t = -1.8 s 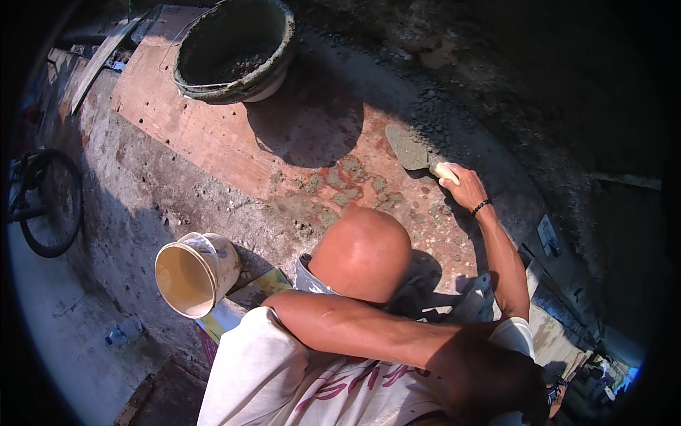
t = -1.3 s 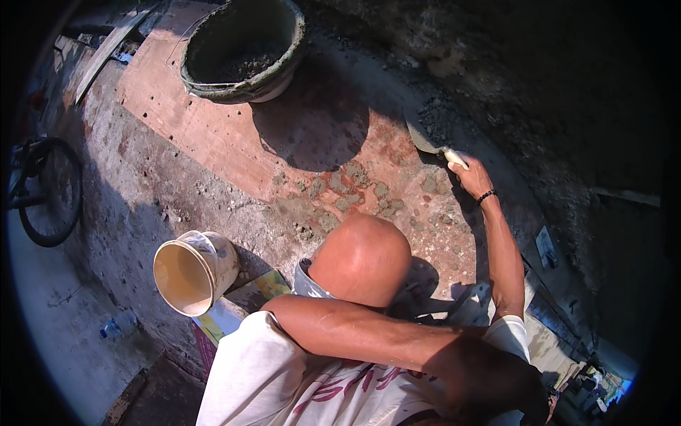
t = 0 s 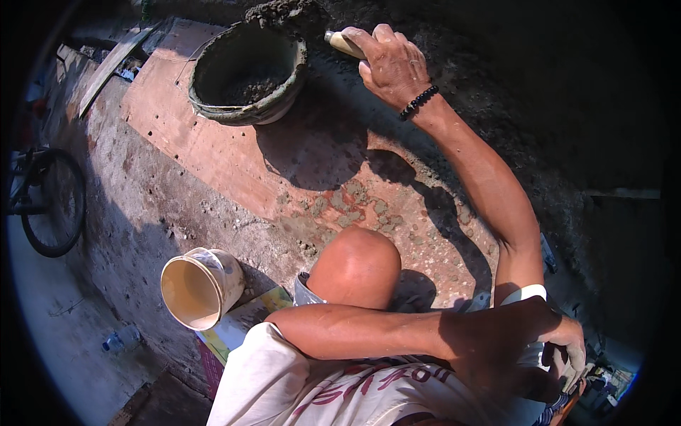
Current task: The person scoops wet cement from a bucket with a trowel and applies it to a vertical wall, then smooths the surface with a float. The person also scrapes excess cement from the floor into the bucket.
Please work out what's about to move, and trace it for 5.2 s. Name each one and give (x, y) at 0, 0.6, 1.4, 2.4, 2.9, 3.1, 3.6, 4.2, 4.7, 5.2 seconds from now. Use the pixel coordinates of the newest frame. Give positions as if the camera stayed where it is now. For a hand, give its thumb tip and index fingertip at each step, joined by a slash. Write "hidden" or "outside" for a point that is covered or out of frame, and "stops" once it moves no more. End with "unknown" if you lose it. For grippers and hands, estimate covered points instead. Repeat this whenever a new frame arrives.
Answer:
pointed trowel with pale wooden handle: (305, 26) (411, 132) (432, 201) (457, 162) (466, 138) (453, 114) (261, 73) (450, 159) (442, 155) (454, 168)
left hand: (545, 393)/(572, 359) (536, 380)/(563, 342) (498, 382)/(525, 361) (482, 350)/(500, 336) (493, 363)/(507, 347) (510, 362)/(519, 347) (525, 360)/(562, 330) (520, 366)/(551, 340) (517, 376)/(533, 360) (502, 381)/(530, 364)
right hand: (373, 58)/(358, 33) (425, 148)/(417, 155) (450, 230)/(455, 215) (476, 180)/(479, 164) (489, 170)/(493, 152) (487, 141)/(490, 117) (294, 74)/(293, 83) (458, 178)/(453, 187) (453, 169)/(448, 177) (468, 190)/(464, 186)

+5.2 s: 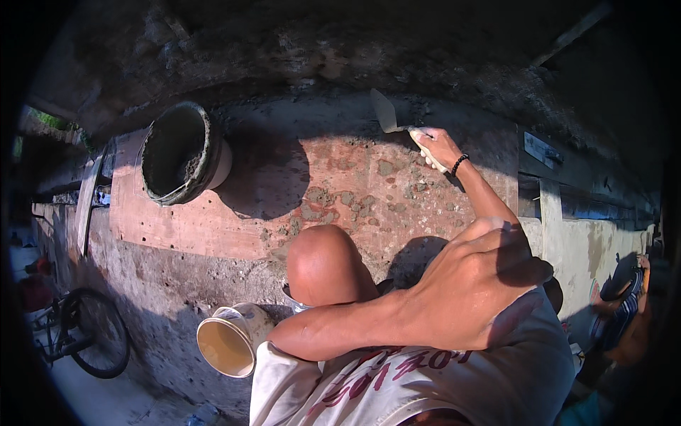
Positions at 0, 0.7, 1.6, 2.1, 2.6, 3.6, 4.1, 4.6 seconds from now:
pointed trowel with pale wooden handle: (394, 126) (360, 157) (436, 230) (437, 194) (463, 189) (420, 140) (421, 114) (423, 106)
left hand: (511, 314)/(535, 280) (524, 299)/(536, 274) (486, 301)/(488, 281) (442, 256)/(432, 204) (434, 260)/(426, 216) (433, 261)/(432, 217) (428, 274)/(423, 225) (431, 289)/(427, 242)
right hand: (417, 136)/(415, 135) (389, 162)/(387, 157) (461, 222)/(452, 210) (463, 194)/(453, 176) (485, 177)/(476, 166) (446, 150)/(441, 138) (445, 118)/(439, 106) (450, 116)/(445, 103)

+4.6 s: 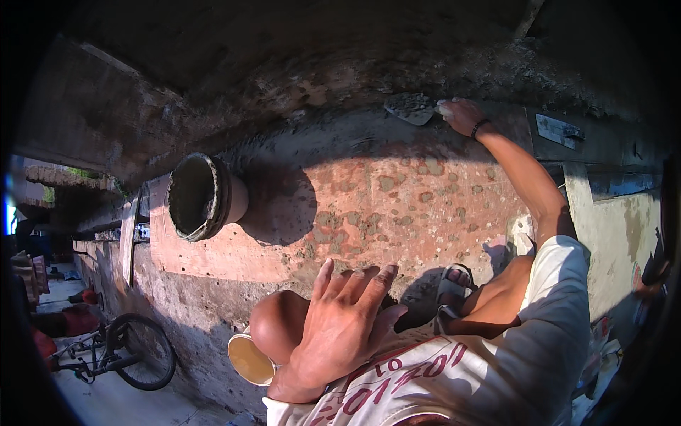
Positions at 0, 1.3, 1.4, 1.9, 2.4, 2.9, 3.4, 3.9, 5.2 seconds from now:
pointed trowel with pale wooden handle: (418, 111) (239, 166) (296, 155) (414, 128) (440, 169) (435, 118) (439, 110) (266, 130) (464, 137)
left hand: (399, 312)/(391, 266) (399, 295)/(404, 270) (389, 294)/(400, 265) (408, 291)/(419, 260) (441, 289)/(444, 250) (428, 286)/(429, 249) (430, 306)/(433, 269) (422, 293)/(431, 265) (400, 299)/(399, 251)
right hand: (448, 116)/(440, 102) (257, 156)/(262, 159) (312, 148)/(316, 149) (432, 129)/(433, 132) (469, 173)/(461, 155) (460, 121)/(454, 108) (470, 117)/(462, 102) (310, 108)/(296, 89) (488, 147)/(484, 131)

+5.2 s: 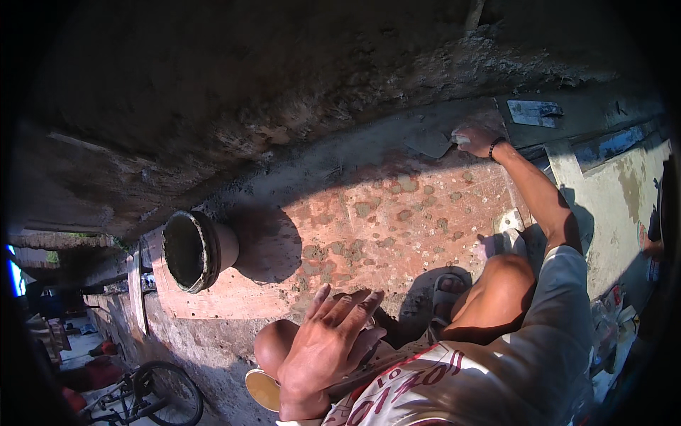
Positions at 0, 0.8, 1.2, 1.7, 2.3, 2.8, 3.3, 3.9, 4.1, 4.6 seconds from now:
pointed trowel with pale wooden handle: (435, 144) (366, 132) (194, 233) (319, 253) (333, 294) (252, 236) (237, 208) (233, 197) (217, 201) (176, 286)
cement-coated bucket with wire handle: (198, 250) (198, 250) (197, 249) (220, 242) (204, 286) (209, 327) (202, 320) stops
left hand: (373, 336)/(365, 293) (208, 296)/(216, 299) (195, 276)/(205, 272) (193, 270)/(203, 258) (211, 308)/(217, 298) (226, 343)/(229, 333) (218, 341)/(223, 332) (211, 338)/(218, 330) stops
right hand: (462, 148)/(454, 132) (403, 127)/(388, 112) (202, 222)/(208, 215) (329, 238)/(321, 228) (354, 283)/(343, 277) (265, 233)/(266, 227) (244, 206)/(249, 204) (241, 198)/(242, 192) (228, 202)/(229, 197) (198, 277)/(187, 275)

